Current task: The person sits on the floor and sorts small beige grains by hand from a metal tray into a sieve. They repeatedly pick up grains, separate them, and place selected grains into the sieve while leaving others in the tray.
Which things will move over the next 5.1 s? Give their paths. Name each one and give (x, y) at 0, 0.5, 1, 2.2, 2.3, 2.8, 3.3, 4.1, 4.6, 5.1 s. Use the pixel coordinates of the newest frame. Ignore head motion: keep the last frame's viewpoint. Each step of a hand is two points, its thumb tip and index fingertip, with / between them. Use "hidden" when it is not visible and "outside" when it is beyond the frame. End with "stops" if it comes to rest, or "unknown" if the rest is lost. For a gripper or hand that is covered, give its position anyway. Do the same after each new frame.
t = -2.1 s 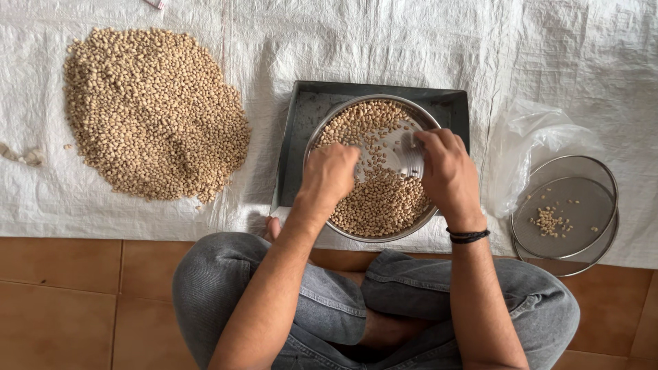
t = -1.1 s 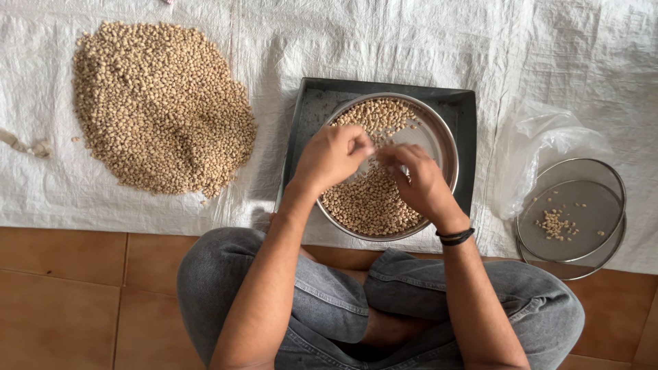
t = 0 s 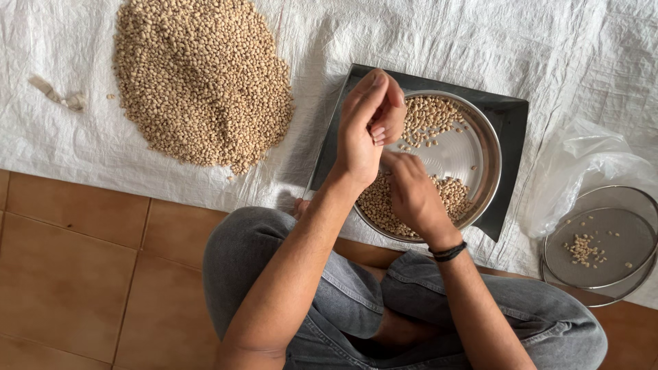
small beige grains: (385, 178) (381, 183) (393, 183) (405, 148) (402, 146) (408, 149) (417, 148) (422, 149) (425, 150) (422, 164)
left hand: (378, 80)/(396, 106) (388, 84)/(401, 111) (413, 91)/(413, 113) (374, 126)/(377, 119) (379, 128)/(383, 122) (365, 122)/(370, 114) (390, 135)/(391, 131) (399, 132)/(407, 128) (416, 128)/(413, 130) (419, 126)/(418, 158)
right hand: (391, 173)/(382, 154) (382, 182)/(373, 168) (406, 167)/(399, 153) (434, 149)/(424, 131) (412, 156)/(412, 131) (472, 162)/(466, 149) (395, 172)/(379, 160) (447, 146)/(452, 147) (439, 142)/(440, 139) (432, 163)/(437, 155)

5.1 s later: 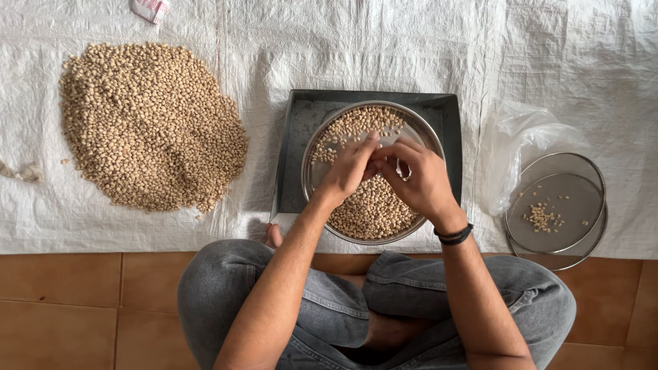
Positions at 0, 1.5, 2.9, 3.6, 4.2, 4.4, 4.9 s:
small beige grains: (374, 171) (379, 166) (372, 156) (362, 155) (366, 152) stops
left hand: (364, 136)/(373, 166) (376, 139)/(373, 155) (365, 138)/(355, 154) (323, 147)/(326, 141) (335, 149)/(339, 139) (348, 148)/(346, 143) (345, 142)/(341, 144)
right hand: (381, 168)/(384, 161) (389, 162)/(393, 160) (391, 154)/(395, 159) (394, 148)/(390, 133) (397, 139)/(393, 124) (394, 139)/(392, 128) (399, 136)/(398, 125)

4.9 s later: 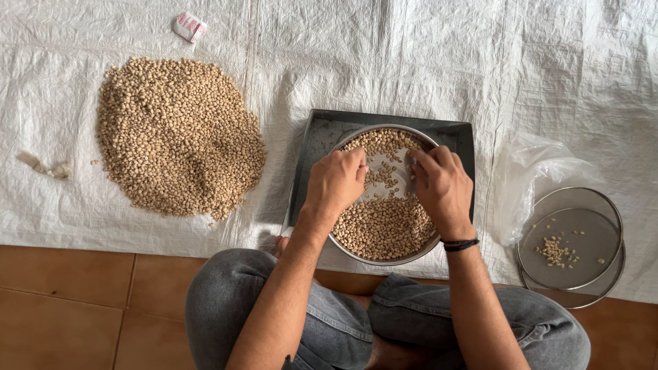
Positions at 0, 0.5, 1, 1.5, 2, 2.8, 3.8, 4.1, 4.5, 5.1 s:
small beige grains: (383, 175) (383, 173) (387, 180) (376, 174) (384, 182) (373, 191) (406, 181) stops
left hand: (362, 166)/(358, 168) (362, 166)/(358, 167) (371, 149)/(379, 176) (358, 151)/(350, 154) (375, 127)/(368, 143) (354, 142)/(369, 157) (462, 319)/(449, 316) (492, 364)/(460, 355) outside (348, 172)/(345, 189)
right hand: (415, 163)/(414, 153) (404, 163)/(403, 151) (403, 166)/(402, 162) (377, 187)/(375, 182) (397, 173)/(399, 169) (392, 175)/(398, 179) (434, 270)/(413, 258) (425, 265)/(407, 257) (414, 261)/(402, 255) (558, 207)/(554, 219)

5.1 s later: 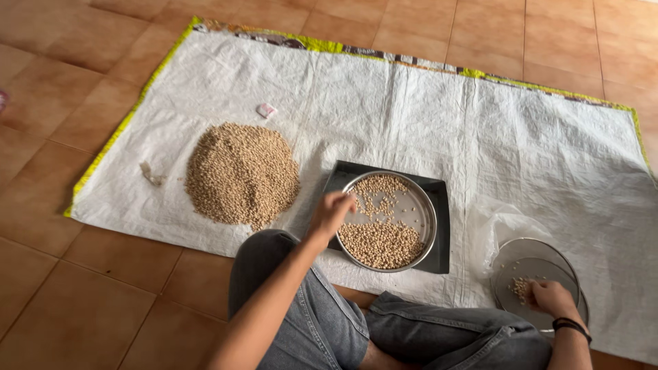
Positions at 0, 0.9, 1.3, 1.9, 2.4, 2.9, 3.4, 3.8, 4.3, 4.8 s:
small beige grains: (378, 207) (373, 191) (371, 192) (366, 190) (367, 194) (379, 189) (382, 191) (369, 185) (367, 193) (364, 187)
left hand: (352, 199)/(349, 215) (353, 198)/(354, 194) (364, 200)/(366, 192) (339, 186)/(341, 188) (345, 198)/(344, 202) (361, 197)/(367, 194) (358, 202)/(363, 199) (360, 172)/(362, 177) (353, 186)/(353, 185) (375, 177)/(372, 180)
right hand: (522, 277)/(525, 292) (389, 201)/(389, 197) (381, 200)/(383, 199) (377, 203)/(378, 199) (378, 204)/(380, 204) (407, 188)/(404, 188) (398, 198)/(396, 198) (383, 199)/(385, 195) (391, 203)/(386, 197) (377, 204)/(377, 202)

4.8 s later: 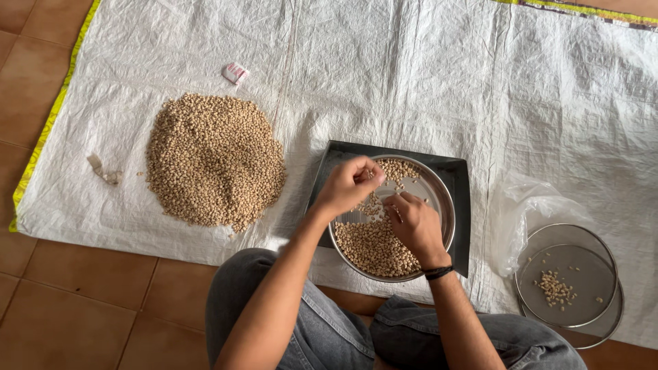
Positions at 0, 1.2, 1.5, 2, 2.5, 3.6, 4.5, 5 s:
small beige grains: (372, 207) (395, 206) (393, 212) (395, 203) (374, 207) (371, 207) (374, 211) (375, 206)
left hand: (384, 177)/(380, 180) (384, 192)/(380, 194) (392, 183)/(396, 208) (386, 184)/(383, 194) (366, 195)/(360, 198) (338, 189)/(338, 199) (352, 205)/(354, 205) (379, 178)/(376, 182)
right hand: (387, 206)/(387, 203) (416, 197)/(416, 200) (408, 201)/(406, 198) (419, 194)/(417, 188) (383, 210)/(386, 209) (409, 199)/(392, 202) (389, 204)/(388, 203) (396, 208)/(387, 202)

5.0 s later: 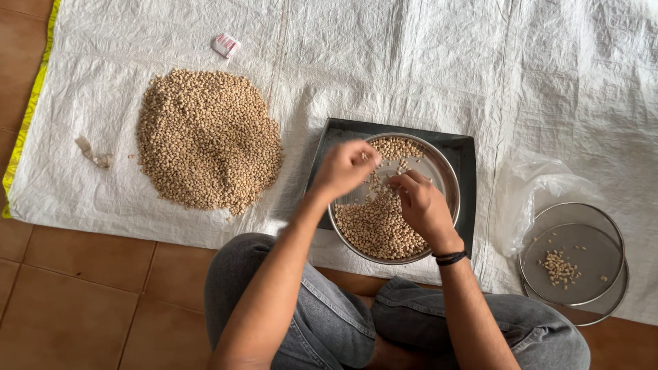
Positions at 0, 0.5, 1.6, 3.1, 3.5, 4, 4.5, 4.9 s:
left hand: (382, 159)/(379, 162) (351, 131)/(365, 143) (343, 188)/(343, 188) (357, 187)/(359, 184) (356, 188)/(359, 184) (376, 159)/(376, 192) (368, 171)/(362, 175) (371, 177)/(366, 179)
right hand: (400, 190)/(391, 184) (429, 179)/(421, 172) (407, 188)/(398, 178) (386, 194)/(380, 184) (384, 195)/(378, 185) (391, 188)/(393, 178) (416, 178)/(413, 176) (392, 194)/(389, 190)

